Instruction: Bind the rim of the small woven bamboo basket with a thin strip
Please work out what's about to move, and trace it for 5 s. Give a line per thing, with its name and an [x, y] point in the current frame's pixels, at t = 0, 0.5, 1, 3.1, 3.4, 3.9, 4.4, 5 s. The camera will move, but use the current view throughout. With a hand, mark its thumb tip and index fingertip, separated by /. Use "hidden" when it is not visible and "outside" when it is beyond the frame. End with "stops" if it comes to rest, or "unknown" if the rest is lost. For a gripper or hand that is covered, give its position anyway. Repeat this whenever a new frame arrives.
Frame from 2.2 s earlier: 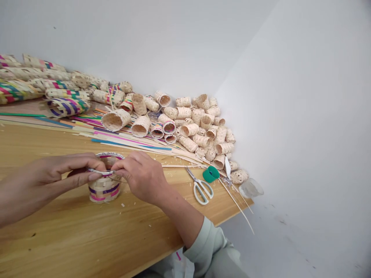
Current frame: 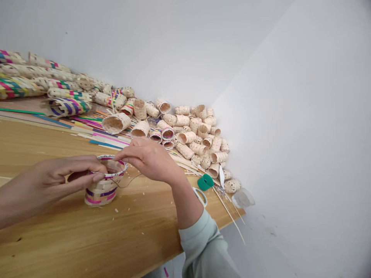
small woven bamboo basket with purple and pink stripes: [103, 185] [103, 185] [103, 186] [85, 164] [91, 168] [94, 172] [94, 171] [97, 174]
thin brown binding strip: [127, 184] [122, 185] [121, 186] [148, 196] [116, 164] [116, 172] [117, 172] [116, 178]
left hand: [98, 176]/[105, 176] [95, 177]/[98, 183] [98, 178]/[102, 184] [82, 154]/[84, 154] [84, 165]/[87, 162] [83, 171]/[89, 171] [86, 171]/[91, 172] [87, 176]/[94, 178]
right hand: [121, 158]/[114, 161] [120, 163]/[113, 174] [115, 167]/[112, 177] [265, 188]/[249, 194] [114, 152]/[108, 154] [111, 159]/[103, 162] [109, 160]/[103, 165] [108, 164]/[100, 175]

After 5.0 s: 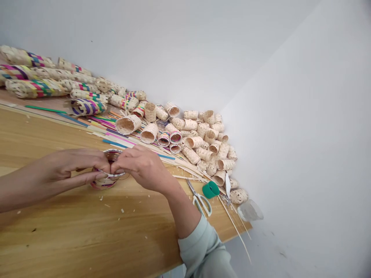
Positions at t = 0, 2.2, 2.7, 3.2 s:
small woven bamboo basket with purple and pink stripes: [107, 172] [112, 191] [112, 194] [115, 193]
thin brown binding strip: [125, 178] [134, 189] [134, 192] [136, 189]
left hand: [98, 173]/[104, 175] [101, 183]/[105, 185] [104, 184]/[107, 193] [106, 180]/[111, 188]
right hand: [118, 164]/[110, 173] [119, 166]/[111, 182] stops

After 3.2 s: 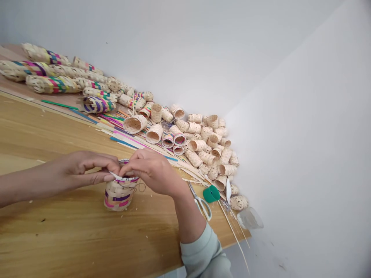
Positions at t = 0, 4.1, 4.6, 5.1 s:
small woven bamboo basket with purple and pink stripes: [121, 189] [116, 182] stops
thin brown binding strip: [141, 188] [135, 183] [136, 189] [137, 188]
left hand: [113, 177]/[117, 184] [107, 176]/[107, 180] [107, 175]/[106, 180] [115, 173]/[110, 180]

